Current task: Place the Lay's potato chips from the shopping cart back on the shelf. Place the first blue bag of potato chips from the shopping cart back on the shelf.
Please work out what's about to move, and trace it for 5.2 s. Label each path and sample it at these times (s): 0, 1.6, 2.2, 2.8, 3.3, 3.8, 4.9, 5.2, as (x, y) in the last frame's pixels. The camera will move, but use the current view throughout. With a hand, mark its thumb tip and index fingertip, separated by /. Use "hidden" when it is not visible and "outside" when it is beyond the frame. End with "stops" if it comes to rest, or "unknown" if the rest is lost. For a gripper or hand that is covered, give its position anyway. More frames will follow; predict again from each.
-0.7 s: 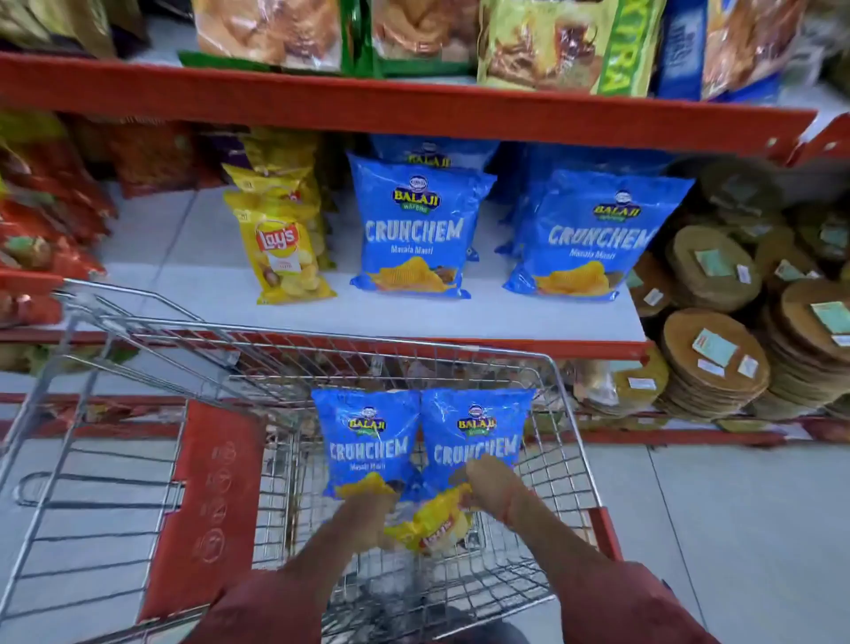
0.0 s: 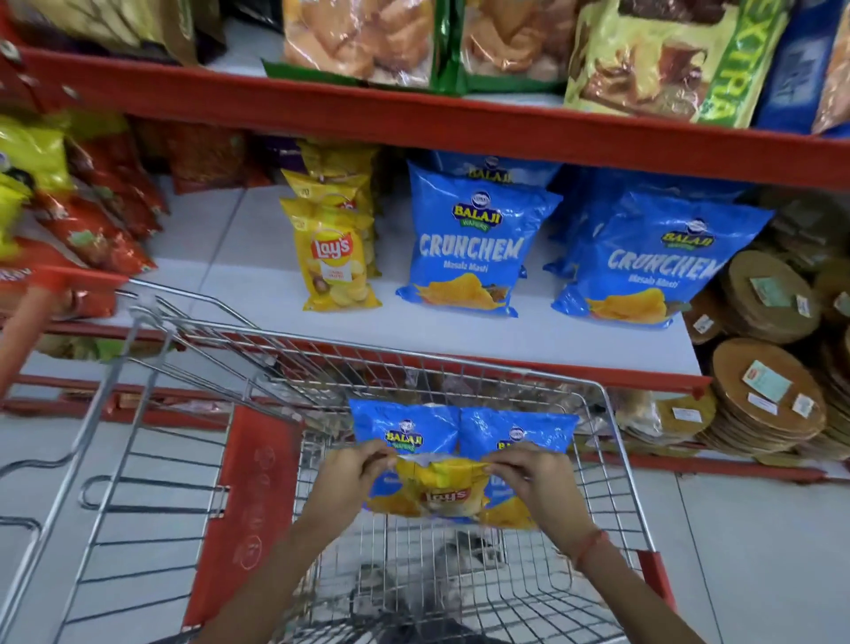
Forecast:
yellow Lay's chips bag: (445, 489) (365, 284) stops
blue Balaji Crunchem chips bag: (401, 445) (400, 452) (397, 470) (396, 441) (500, 331) (543, 289) (524, 289) (524, 289)
left hand: (392, 460)/(395, 456) (347, 390)/(347, 398) (340, 435)/(336, 436) (317, 406)/(319, 404) (397, 289)/(402, 290) (455, 228)/(454, 230) (445, 367)/(445, 364) (464, 429)/(455, 428)
right hand: (485, 470)/(481, 463) (448, 430)/(451, 439) (441, 440)/(436, 447) (468, 428)/(472, 427) (601, 294)/(602, 295) (634, 233)/(634, 236) (570, 385)/(573, 384) (576, 425)/(564, 408)

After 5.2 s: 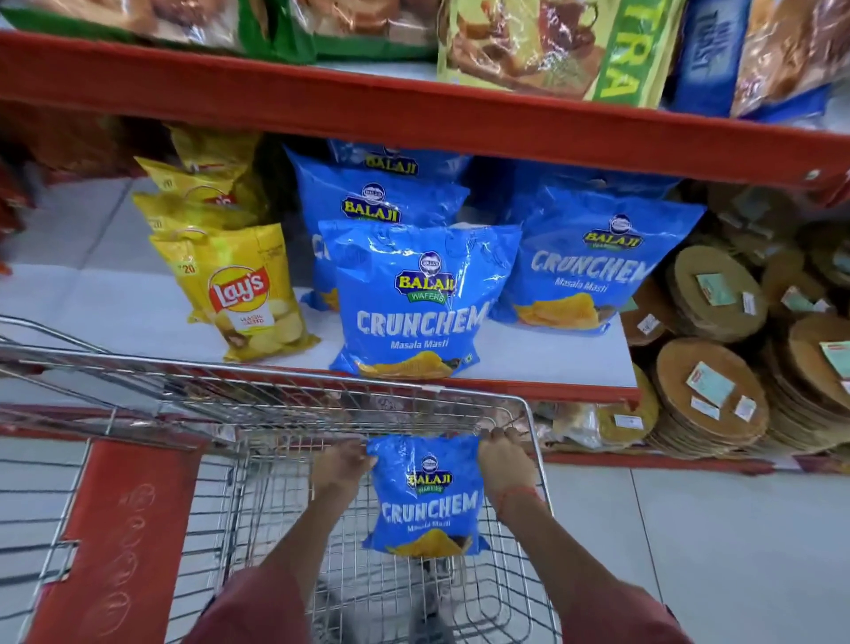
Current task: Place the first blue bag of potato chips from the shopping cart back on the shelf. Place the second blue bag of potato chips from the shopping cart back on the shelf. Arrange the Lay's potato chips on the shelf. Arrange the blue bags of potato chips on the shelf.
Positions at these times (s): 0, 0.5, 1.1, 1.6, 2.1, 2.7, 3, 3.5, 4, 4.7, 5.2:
yellow Lay's chips bag: (243, 295) (243, 295) (243, 295) (243, 295) (243, 295) (243, 295) (237, 299) (196, 304) stops
blue Balaji Crunchem chips bag: (417, 301) (417, 301) (417, 301) (417, 301) (417, 301) (417, 301) (417, 301) (417, 301) (407, 308) (364, 307) (374, 307)
blue Balaji Crunchem chips bag: (426, 495) (418, 490) (514, 379) (644, 322) (608, 328) (619, 331) (619, 331) (619, 331) (619, 331) (619, 331) (603, 330)
left hand: (376, 454)/(369, 451) (353, 474)/(347, 464) (407, 327)/(392, 310) (580, 272)/(578, 270) (559, 297)/(556, 282) (167, 234)/(168, 215) (161, 250)/(159, 243) (147, 213)/(154, 197) (333, 228)/(330, 224) (293, 203)/(291, 198) (579, 283)/(556, 275)
right hand: (498, 446)/(490, 426) (482, 481)/(488, 475) (670, 329)/(690, 324) (791, 247)/(811, 243) (715, 269)/(723, 245) (279, 220)/(274, 208) (255, 245)/(260, 232) (237, 237)/(244, 207) (481, 245)/(482, 217) (448, 235)/(449, 218) (684, 258)/(681, 260)

